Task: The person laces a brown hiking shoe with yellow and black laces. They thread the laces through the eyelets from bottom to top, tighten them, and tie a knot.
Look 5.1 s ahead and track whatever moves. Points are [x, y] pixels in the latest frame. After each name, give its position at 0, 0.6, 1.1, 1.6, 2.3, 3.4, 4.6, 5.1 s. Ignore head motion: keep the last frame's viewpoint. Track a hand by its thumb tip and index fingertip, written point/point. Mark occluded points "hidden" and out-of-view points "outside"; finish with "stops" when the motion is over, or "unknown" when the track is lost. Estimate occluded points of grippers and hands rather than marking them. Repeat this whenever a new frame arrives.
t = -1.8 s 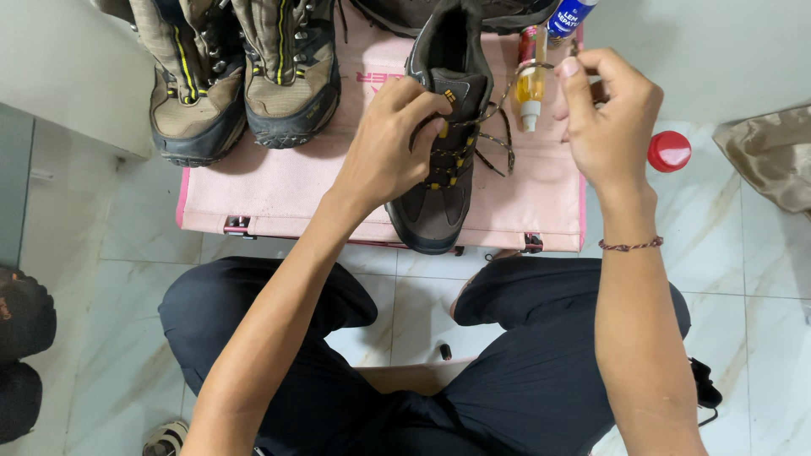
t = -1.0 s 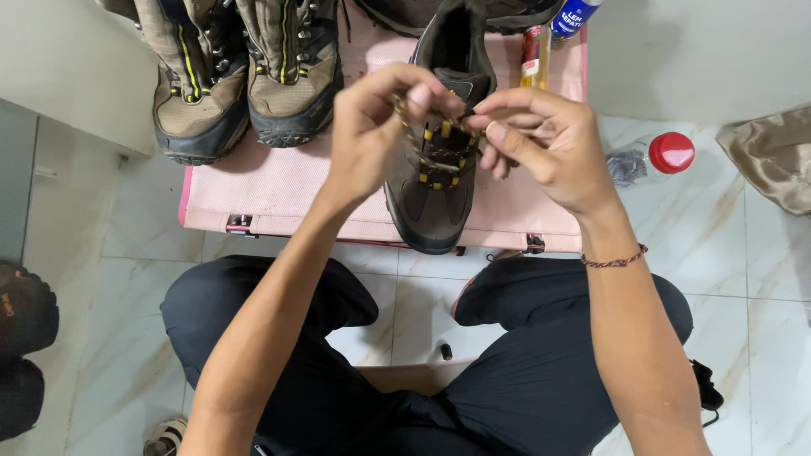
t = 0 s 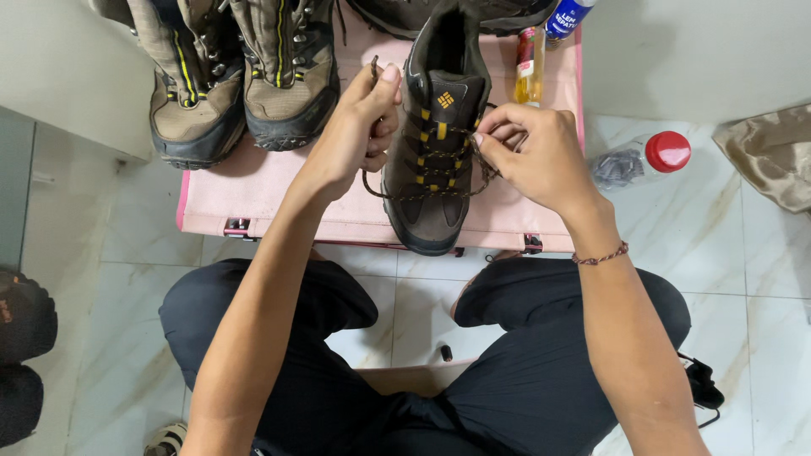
yellow and black shoelace: [431, 165] [465, 147] [473, 146] stops
left hand: [394, 66]/[393, 100] [435, 115]/[449, 121] [462, 131]/[466, 128] [458, 130]/[456, 131] [468, 135]/[467, 139] [470, 135]/[472, 134] [473, 134]/[474, 134] [469, 134]/[469, 125]
right hand: [485, 141]/[480, 138] [488, 130]/[481, 117] stops

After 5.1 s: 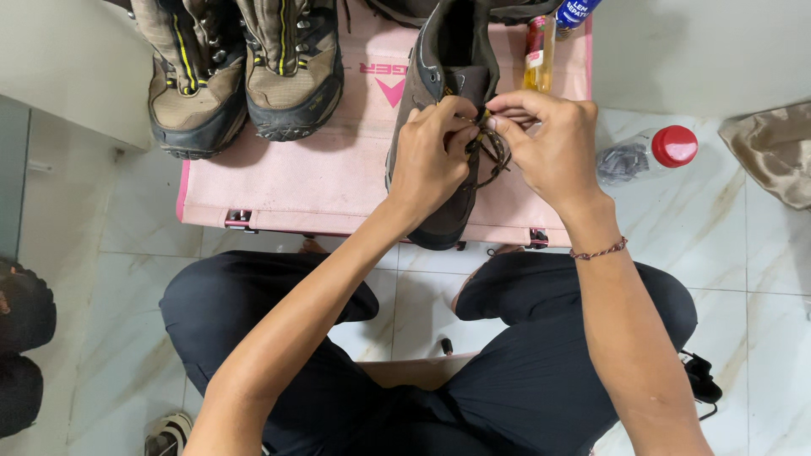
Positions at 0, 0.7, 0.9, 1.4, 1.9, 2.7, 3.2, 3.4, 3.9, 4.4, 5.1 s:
yellow and black shoelace: [483, 139] [487, 139] [488, 135] [473, 126] [467, 122] [466, 123] [477, 124] stops
left hand: [475, 125]/[476, 116] [480, 114]/[476, 110] [466, 129]/[481, 96] [447, 95]/[446, 67] [430, 70]/[406, 30] [456, 79]/[437, 52] [449, 105]/[458, 95] [426, 100]/[461, 91] [454, 90]/[452, 69] [469, 79]/[465, 74] [442, 77]/[453, 62]
right hand: [494, 116]/[490, 107] [490, 96]/[491, 107] [506, 85]/[508, 99] [628, 34]/[612, 54] [640, 28]/[619, 48] [483, 97]/[487, 118] [610, 40]/[595, 58] [592, 49]/[555, 76] [515, 87]/[517, 98] [486, 108]/[492, 105] [540, 60]/[533, 81]

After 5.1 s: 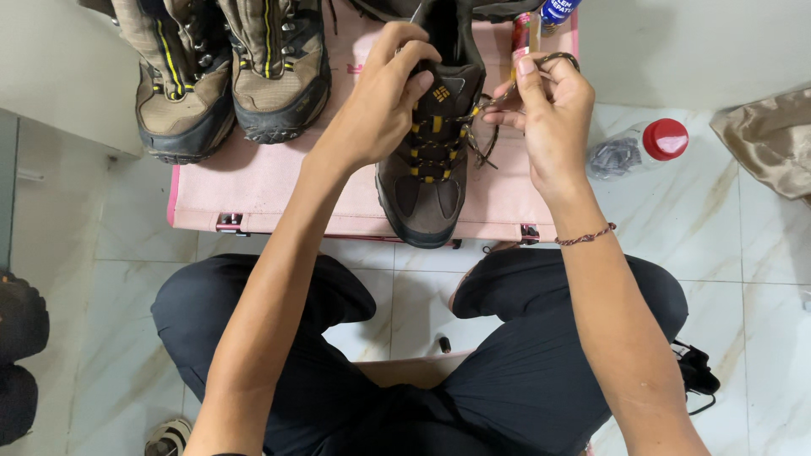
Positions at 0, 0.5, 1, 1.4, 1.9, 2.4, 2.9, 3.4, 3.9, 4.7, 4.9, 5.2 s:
yellow and black shoelace: [461, 125] [459, 125] [460, 125] [457, 131] [488, 115] [435, 122] [471, 118] [428, 153] [431, 149] [444, 140] stops
left hand: [425, 76]/[435, 61] [429, 76]/[431, 66] [428, 76]/[430, 62] [422, 80]/[426, 50] [502, 122]/[501, 117] [364, 62]/[372, 60] [449, 154]/[441, 182] [450, 112]/[435, 138] [400, 138]/[391, 136] [422, 119]/[427, 123] [417, 124]/[426, 128] [416, 130]/[428, 133]
right hand: [522, 56]/[517, 78] [529, 56]/[511, 73] [531, 59]/[504, 86] [462, 153]/[500, 172] [536, 106]/[523, 136] [694, 14]/[641, 61] [503, 83]/[439, 111] [427, 153]/[434, 175] [457, 113]/[456, 126] [466, 115]/[463, 113] [466, 119]/[463, 118] [470, 112]/[462, 109]

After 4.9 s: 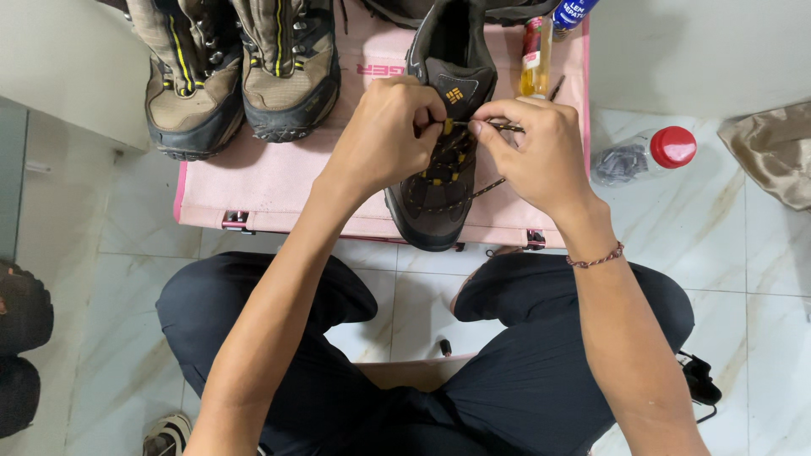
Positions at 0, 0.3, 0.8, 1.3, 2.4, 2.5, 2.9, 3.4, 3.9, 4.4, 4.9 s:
yellow and black shoelace: [455, 143] [457, 143] [455, 144] [447, 147] [443, 148] [443, 148] [441, 148] [443, 147] [442, 132] [440, 135] [429, 126]
left hand: [427, 127]/[437, 131] [425, 132]/[438, 136] [433, 136]/[441, 133] [428, 129]/[437, 127] [410, 123]/[423, 128] [413, 123]/[421, 129] [391, 78]/[381, 83] [435, 88]/[433, 77] [404, 64]/[387, 62] [395, 93]/[368, 106] outside/[297, 22]
right hand: [476, 124]/[474, 122] [481, 117]/[473, 114] [477, 118]/[470, 116] [460, 120]/[458, 123] [463, 130]/[459, 122] [463, 130]/[458, 122] [467, 129]/[462, 116] [479, 107]/[471, 100] [482, 118]/[485, 91] [463, 132]/[482, 114] [449, 153]/[460, 106]

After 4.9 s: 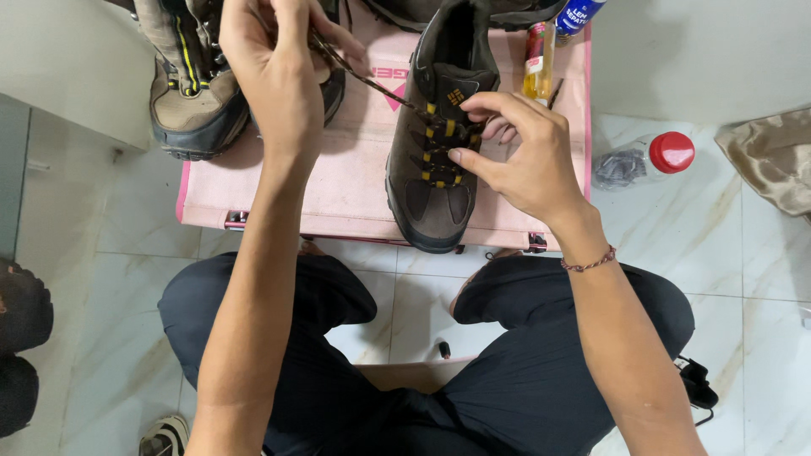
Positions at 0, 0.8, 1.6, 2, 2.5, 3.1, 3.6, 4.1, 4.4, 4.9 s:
yellow and black shoelace: [436, 128] [436, 129] [434, 138] [439, 141] stops
left hand: outside/[306, 22] outside [388, 81]/[382, 89] [413, 146]/[411, 126] [407, 127]/[407, 143] [408, 133]/[412, 134] [418, 131]/[415, 130] stops
right hand: [453, 155]/[465, 109] [472, 113]/[474, 119] [456, 119]/[452, 113] [449, 103]/[458, 68] [459, 89]/[462, 80] [456, 92]/[464, 86] [455, 91]/[463, 83] [458, 96]/[461, 83] [451, 111]/[446, 103] [450, 113]/[450, 112]

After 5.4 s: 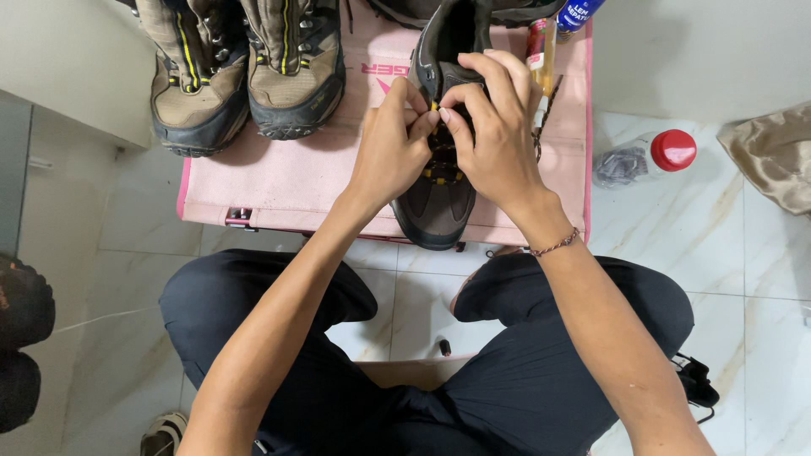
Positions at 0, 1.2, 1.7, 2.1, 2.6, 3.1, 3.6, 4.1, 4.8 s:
yellow and black shoelace: [441, 142] [441, 142] [440, 142] [443, 140] [436, 128] [454, 116] [424, 101] [434, 131] [447, 128]
left hand: [431, 116]/[418, 115] [422, 123]/[418, 127] [430, 117]/[422, 121] [432, 115]/[424, 110] [426, 66]/[424, 58] [458, 111]/[451, 94] [378, 39]/[387, 29] [433, 104]/[434, 76] [420, 87]/[407, 104]
right hand: [446, 104]/[450, 106] [447, 105]/[447, 99] [442, 100]/[448, 99] [442, 93]/[450, 95] [442, 94]/[439, 69] [470, 74]/[465, 70] [421, 113]/[425, 86] [431, 86]/[426, 75] [491, 118]/[494, 106]

